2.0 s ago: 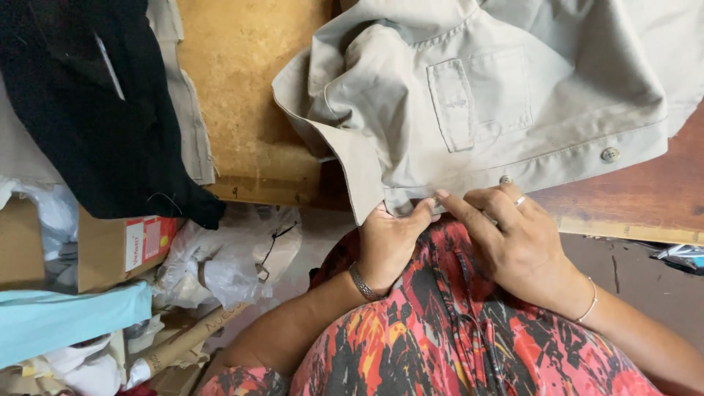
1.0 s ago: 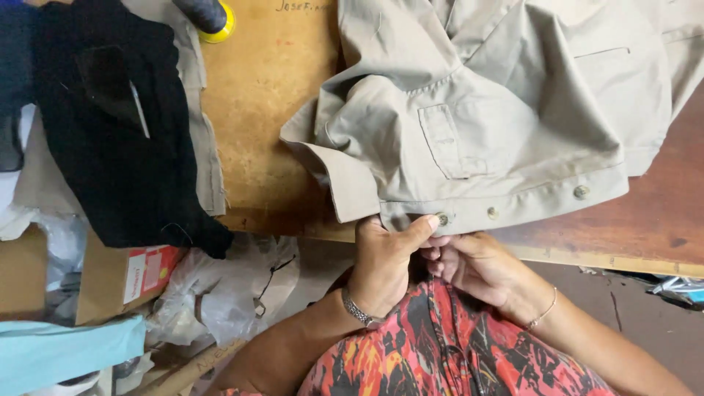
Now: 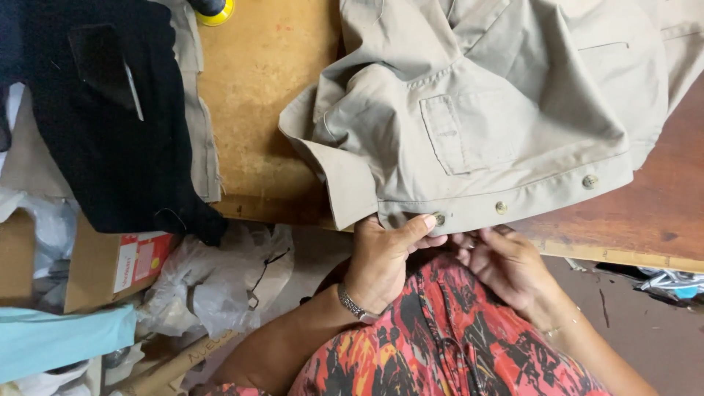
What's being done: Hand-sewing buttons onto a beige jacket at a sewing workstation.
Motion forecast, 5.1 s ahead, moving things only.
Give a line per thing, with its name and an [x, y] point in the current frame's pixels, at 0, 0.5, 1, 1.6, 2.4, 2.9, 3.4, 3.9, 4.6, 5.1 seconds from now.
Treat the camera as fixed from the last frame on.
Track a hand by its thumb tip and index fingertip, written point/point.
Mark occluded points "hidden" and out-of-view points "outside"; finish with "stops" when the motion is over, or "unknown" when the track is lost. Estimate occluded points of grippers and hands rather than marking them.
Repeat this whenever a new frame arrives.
sewing needle with thread: [458, 239] [613, 309] [607, 270] hidden hidden hidden hidden hidden hidden hidden
left hand: [436, 216]/[433, 206] [438, 219]/[434, 205] [447, 214]/[443, 199] [455, 215]/[452, 205] [442, 210]/[436, 195] [438, 210]/[435, 194] stops
right hand: [484, 238]/[472, 228] [654, 299]/[666, 252] [626, 273]/[633, 238] [440, 223]/[438, 214] [458, 229]/[456, 216] [459, 228]/[458, 215] [474, 236]/[473, 225] [471, 240]/[469, 229] stops

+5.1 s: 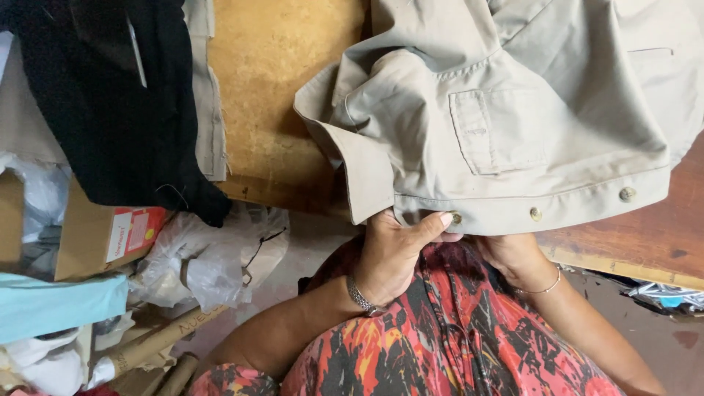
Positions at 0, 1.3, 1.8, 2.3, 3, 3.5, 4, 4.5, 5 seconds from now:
beige jacket: [520, 108] [521, 110] [521, 111] [515, 106] [507, 106] stops
sewing needle with thread: hidden hidden [521, 282] [468, 246] [453, 217] [446, 215] [443, 216] [449, 224] hidden
left hand: [451, 214]/[448, 196] [449, 216]/[446, 196] [448, 219]/[426, 183] [447, 215]/[439, 194] [438, 212]/[428, 197] [434, 211]/[422, 194] [433, 212]/[423, 198] [434, 214]/[426, 207] [432, 208]/[418, 186]
right hand: [476, 242]/[476, 230] [475, 233]/[474, 218] [524, 278]/[512, 268] [492, 242]/[484, 244] [497, 219]/[472, 211] [482, 223]/[456, 212] [480, 225]/[450, 212] [484, 223]/[478, 234] [471, 274]/[479, 270]

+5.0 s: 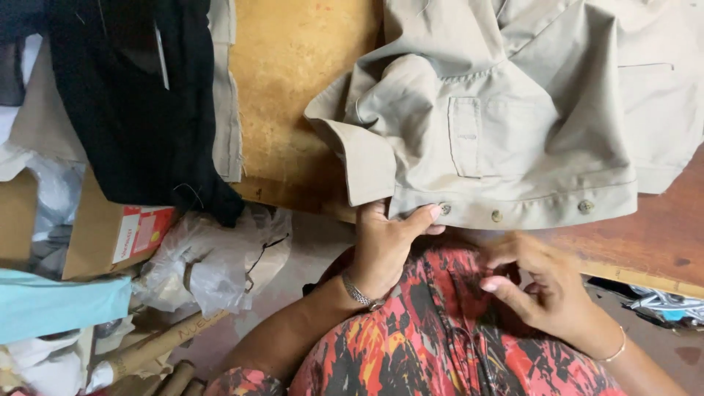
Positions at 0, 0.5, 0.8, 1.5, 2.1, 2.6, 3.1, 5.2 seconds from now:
beige jacket: [512, 108] [533, 100] [523, 107] [531, 109] [534, 107] [541, 108] [534, 112] [526, 111]
sewing needle with thread: hidden hidden hidden [478, 239] [593, 302] [478, 251] [480, 236] hidden
left hand: [439, 208]/[425, 187] [478, 210]/[469, 196] [456, 207]/[446, 200] [478, 209]/[475, 213] [461, 198]/[465, 197] [470, 211]/[470, 212] [477, 220]/[475, 223] [462, 214]/[469, 216]
right hand: [477, 274]/[485, 270] [541, 207]/[553, 209] [474, 219]/[480, 223] [487, 228]/[488, 228] [632, 296]/[628, 298] [491, 260]/[488, 253] [475, 212]/[481, 203] outside/[650, 247]

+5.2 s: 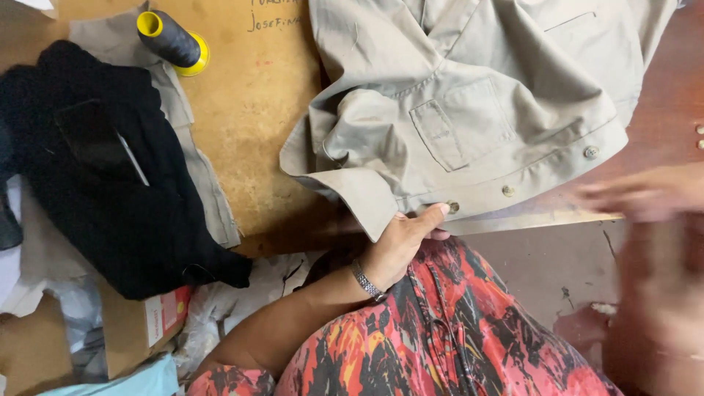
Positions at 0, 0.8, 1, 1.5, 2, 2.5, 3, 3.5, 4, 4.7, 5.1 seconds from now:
sewing needle with thread: hidden [454, 213] [450, 214] [459, 227] [461, 226] [462, 225] [457, 229] [453, 232] [449, 234] [600, 258] [531, 238]
left hand: [443, 210]/[450, 208] [444, 215]/[449, 210] [429, 234]/[446, 214] [442, 213]/[432, 247] [440, 215]/[433, 244] [441, 226]/[442, 226] [444, 214]/[423, 238] [460, 203]/[460, 217] [449, 209]/[451, 219] [427, 200]/[432, 198] [443, 214]/[449, 215]
right hand: [654, 188]/[600, 207] [500, 213]/[463, 209] [486, 229]/[455, 211] [470, 228]/[502, 241] [470, 229]/[501, 240] [474, 228]/[500, 238] [459, 222]/[456, 218] [459, 212]/[444, 219] [449, 218]/[438, 231] [631, 261]/[649, 268] [541, 244]/[537, 239]

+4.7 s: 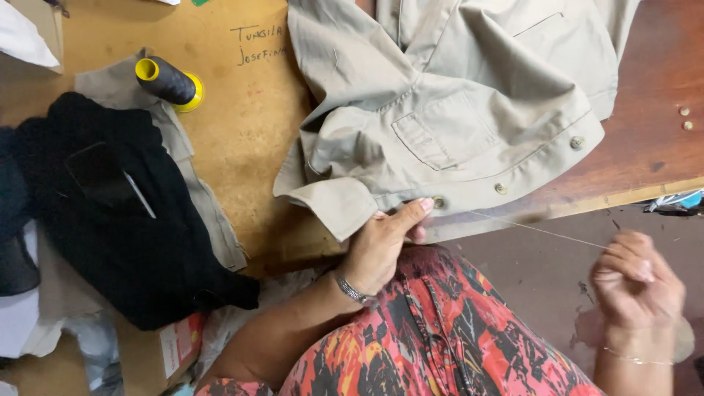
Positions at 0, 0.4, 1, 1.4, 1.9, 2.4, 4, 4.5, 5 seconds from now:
sewing needle with thread: [605, 247] [532, 233] [451, 231] hidden hidden hidden hidden [438, 219] [438, 217]
left hand: [425, 205]/[429, 202] [441, 216]/[448, 217] [444, 218]/[443, 220] [445, 216]/[444, 219] [444, 216]/[444, 218] [443, 215]/[445, 219] [451, 214]/[449, 213] [439, 218]/[452, 210] [422, 211]/[429, 206]
right hand: [636, 248]/[655, 253] [543, 239]/[538, 233] [445, 215]/[448, 208] [444, 214]/[449, 205] [443, 214]/[446, 206] [442, 212]/[444, 202] [446, 218]/[454, 211] [452, 216]/[447, 214] [669, 228]/[643, 216]

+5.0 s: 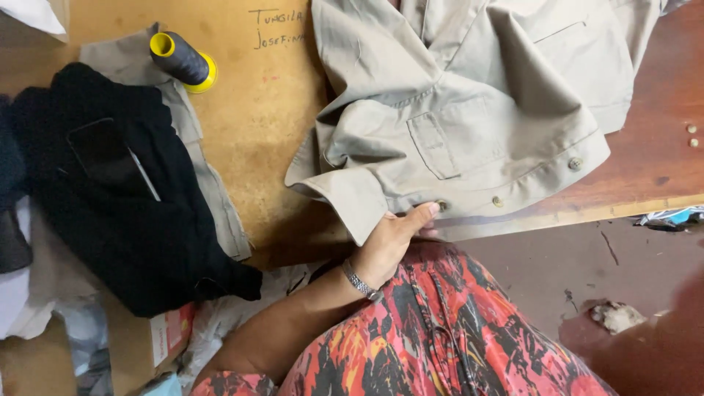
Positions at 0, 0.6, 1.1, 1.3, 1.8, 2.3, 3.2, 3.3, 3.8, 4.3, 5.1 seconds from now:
beige jacket: [466, 108] [465, 108] [465, 110] [465, 110] [466, 108] [468, 108] [468, 110] [467, 110] [465, 111] [470, 110] [484, 84]
sewing needle with thread: [457, 215] [457, 212] [451, 221] [455, 221] [465, 219] [454, 218] [470, 225] [470, 225] [470, 224] [472, 210] [476, 187]
left hand: [435, 209]/[441, 204] [444, 213]/[451, 209] [444, 216]/[422, 219] [435, 215]/[426, 204] [437, 217]/[420, 235] [436, 218]/[436, 236] [434, 216]/[437, 223] [434, 217]/[437, 223] [434, 219]/[437, 228] [435, 243]/[428, 225] [447, 186]/[451, 179]
right hand: [675, 240]/[649, 227] [482, 217]/[468, 210] [471, 232]/[460, 223] [453, 225]/[458, 238] [476, 217]/[509, 230] [460, 221]/[491, 228] [482, 227]/[516, 241] [482, 225]/[515, 242] [482, 224]/[512, 240] [474, 238]/[513, 196] [479, 189]/[482, 180]

